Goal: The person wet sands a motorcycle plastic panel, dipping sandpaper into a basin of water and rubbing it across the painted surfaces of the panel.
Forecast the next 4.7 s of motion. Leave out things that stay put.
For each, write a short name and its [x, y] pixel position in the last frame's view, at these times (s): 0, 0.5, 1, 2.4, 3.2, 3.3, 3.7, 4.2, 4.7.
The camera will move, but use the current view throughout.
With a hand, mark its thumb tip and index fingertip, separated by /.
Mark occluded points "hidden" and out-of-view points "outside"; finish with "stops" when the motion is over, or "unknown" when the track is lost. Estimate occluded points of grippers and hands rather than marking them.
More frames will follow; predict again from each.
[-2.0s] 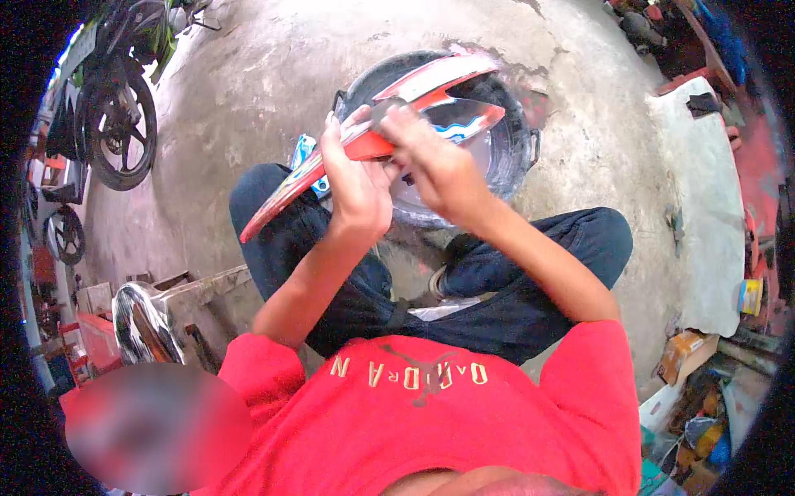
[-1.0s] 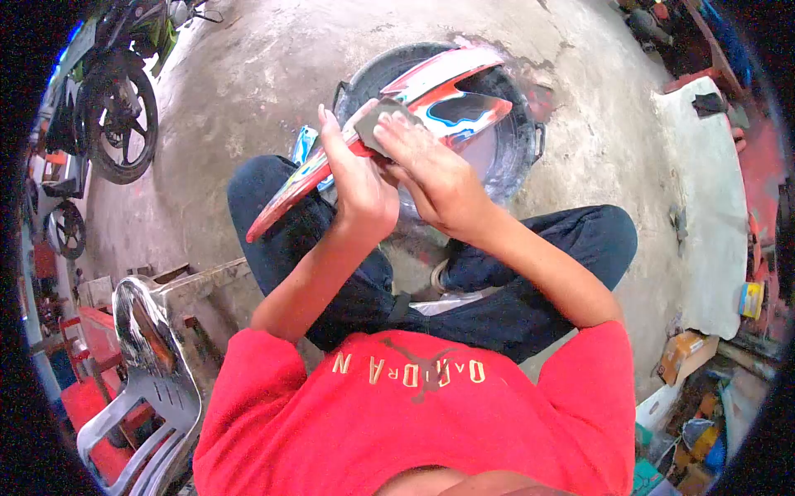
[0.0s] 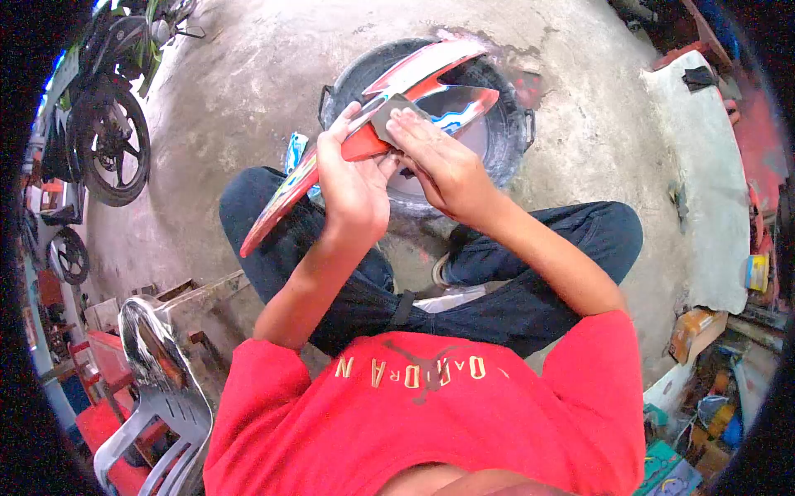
red and white motorcycle plastic panel: [370, 131] [375, 130] [368, 135] [348, 96] [346, 93] [348, 95] [373, 121] [377, 131] [366, 140]
dark gray sandpaper piece: [393, 117] [441, 81] [380, 124] [375, 62] [363, 65] [366, 67] [398, 89] [421, 87] [364, 136]
left hand: [339, 119]/[362, 100] [337, 122]/[362, 101] [335, 123]/[365, 102] [318, 82]/[347, 69] [323, 81]/[354, 64] [325, 80]/[355, 64] [342, 116]/[365, 96] [332, 141]/[362, 115] [325, 142]/[358, 117]
right hand: [426, 144]/[407, 113] [444, 114]/[430, 85] [417, 144]/[394, 118] [390, 97]/[377, 71] [385, 93]/[374, 67] [387, 94]/[376, 67] [413, 126]/[399, 93] [425, 136]/[410, 100] [404, 156]/[381, 125]

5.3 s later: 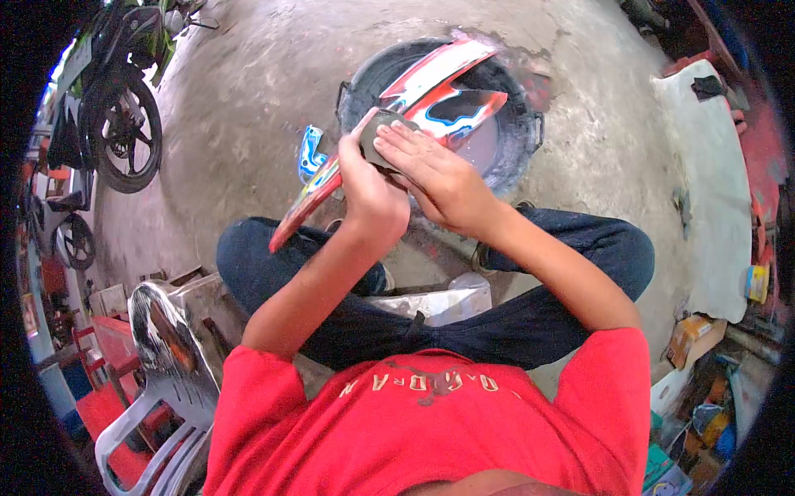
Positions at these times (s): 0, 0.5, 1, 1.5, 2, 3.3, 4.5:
red and white motorcycle plastic panel: [385, 134] [383, 92] [370, 110] [386, 107] [374, 114] [384, 118] [384, 120]
dark gray sandpaper piece: [381, 135] [406, 65] [377, 99] [421, 60] [377, 101] [381, 103] [381, 115]
left hand: [356, 124]/[383, 106] [341, 82]/[379, 72] [345, 93]/[385, 80] [339, 103]/[384, 85] [338, 90]/[396, 72] [351, 107]/[389, 87] [344, 109]/[396, 86]
right hand: [414, 163]/[395, 127] [417, 97]/[402, 73] [416, 124]/[394, 92] [430, 98]/[415, 69] [423, 118]/[398, 86] [421, 135]/[398, 103] [423, 139]/[400, 104]

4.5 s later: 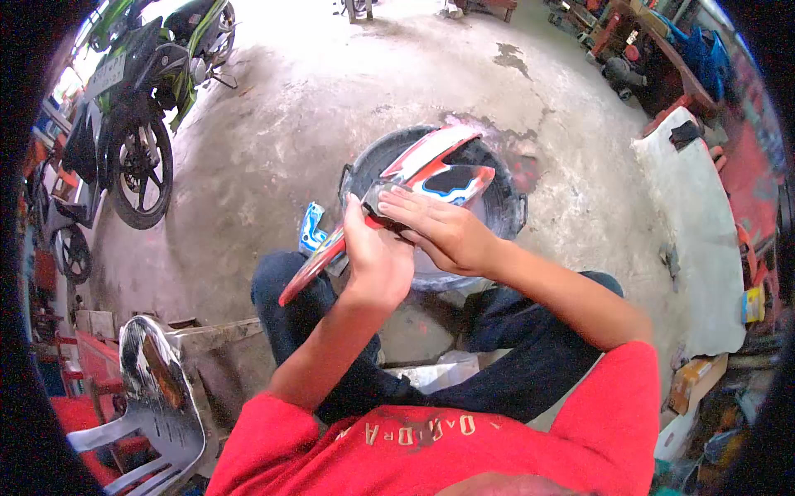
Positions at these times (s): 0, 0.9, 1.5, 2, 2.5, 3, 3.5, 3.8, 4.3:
red and white motorcycle plastic panel: [383, 205] [387, 200] [391, 206] [391, 204] [393, 206] [394, 219] [390, 227] [390, 228] [397, 218]
dark gray sandpaper piece: [380, 201] [417, 166] [403, 175] [403, 180] [404, 175] [411, 184] [390, 201] [386, 212] [404, 181]
left hand: [350, 192]/[394, 176] [347, 194]/[386, 181] [356, 199]/[394, 184] [360, 197]/[399, 181] [363, 199]/[396, 186] [367, 213]/[395, 198] [363, 219]/[391, 202] stops
right hand: [415, 222]/[396, 192] [436, 193]/[425, 168] [432, 196]/[421, 171] [428, 206]/[413, 181] [428, 201]/[412, 176] [428, 205]/[412, 186] [421, 220]/[404, 197] [418, 234]/[402, 205] [425, 207]/[410, 181]

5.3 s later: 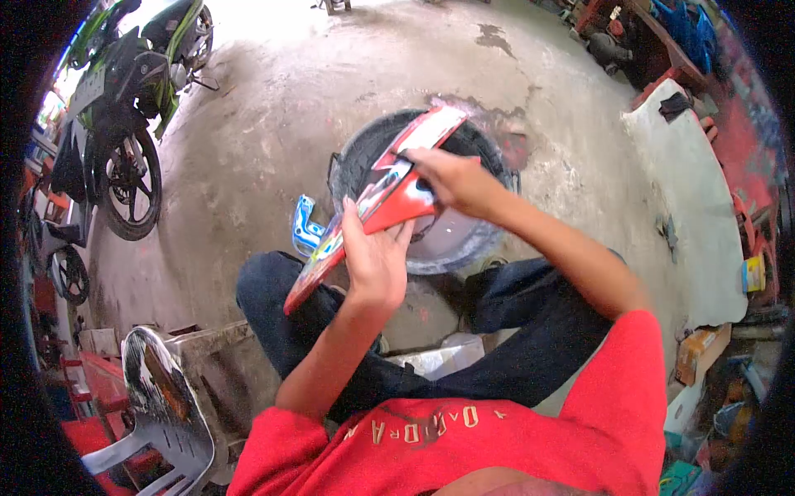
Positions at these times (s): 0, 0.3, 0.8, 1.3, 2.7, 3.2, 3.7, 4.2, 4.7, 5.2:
red and white motorcycle plastic panel: [388, 196] [384, 199] [375, 206] [378, 203] [392, 193] [378, 201] [385, 194] [377, 206] [382, 199] [378, 199]
dark gray sandpaper piece: [405, 155] [397, 163] [384, 178] [394, 167] [404, 155] [367, 201] [407, 154] [380, 190] [403, 162] [393, 167]
right hand: [419, 188]/[400, 161] [418, 183]/[402, 159] [410, 204]/[392, 180] [419, 193]/[403, 168] [414, 194]/[397, 169] [406, 214]/[386, 189] [419, 191]/[404, 164] [413, 207]/[395, 179] [420, 193]/[403, 168] [420, 188]/[403, 167]

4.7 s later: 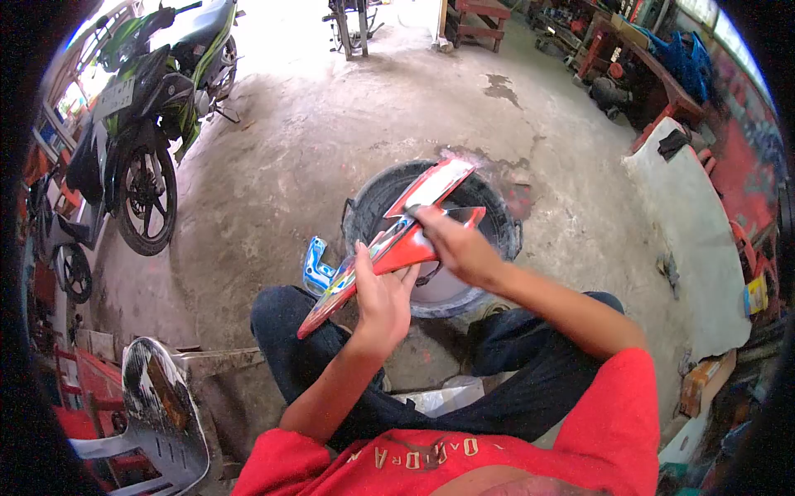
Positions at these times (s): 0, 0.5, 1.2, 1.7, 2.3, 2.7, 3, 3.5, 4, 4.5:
dark gray sandpaper piece: [414, 212] [404, 216] [418, 205] [381, 249] [401, 222] [385, 252] [381, 242] [419, 206] [383, 242] [406, 215]
right hand: [428, 240]/[414, 218] [429, 237]/[414, 216] [431, 232]/[416, 212] [418, 260]/[402, 237] [422, 247]/[406, 226] [422, 254]/[403, 232] [419, 253]/[401, 231] [431, 231]/[418, 211] [420, 251]/[400, 232] [425, 240]/[409, 216]

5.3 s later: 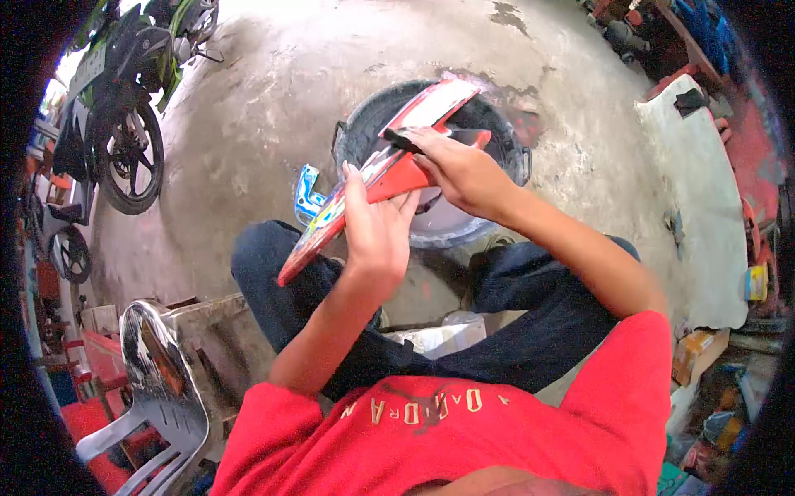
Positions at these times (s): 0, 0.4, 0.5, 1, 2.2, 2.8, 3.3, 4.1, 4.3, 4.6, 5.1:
red and white motorcycle plastic panel: [386, 171] [385, 173] [386, 169] [385, 172] [376, 179] [375, 182] [396, 181] [387, 197] [391, 190] [390, 190] [384, 189]
dark gray sandpaper piece: [397, 138] [395, 142] [402, 134] [400, 141] [374, 165] [369, 167] [427, 126] [387, 172] [420, 134] [406, 145] [400, 150]
left hand: [345, 162]/[389, 148] [345, 162]/[392, 147] [347, 162]/[393, 147] [347, 161]/[392, 148] [339, 163]/[390, 146] [341, 163]/[391, 145] [367, 158]/[409, 151] [363, 186]/[385, 170] [362, 184]/[391, 170] [360, 182]/[390, 170] [353, 178]/[391, 165]
right hand: [425, 160]/[412, 132] [423, 161]/[405, 134] [428, 154]/[410, 129] [431, 156]/[412, 135] [417, 177]/[394, 152] [413, 179]/[390, 153] [442, 140]/[426, 127] [430, 190]/[403, 167] [445, 166]/[425, 142] [438, 170]/[421, 144] [427, 181]/[403, 154]

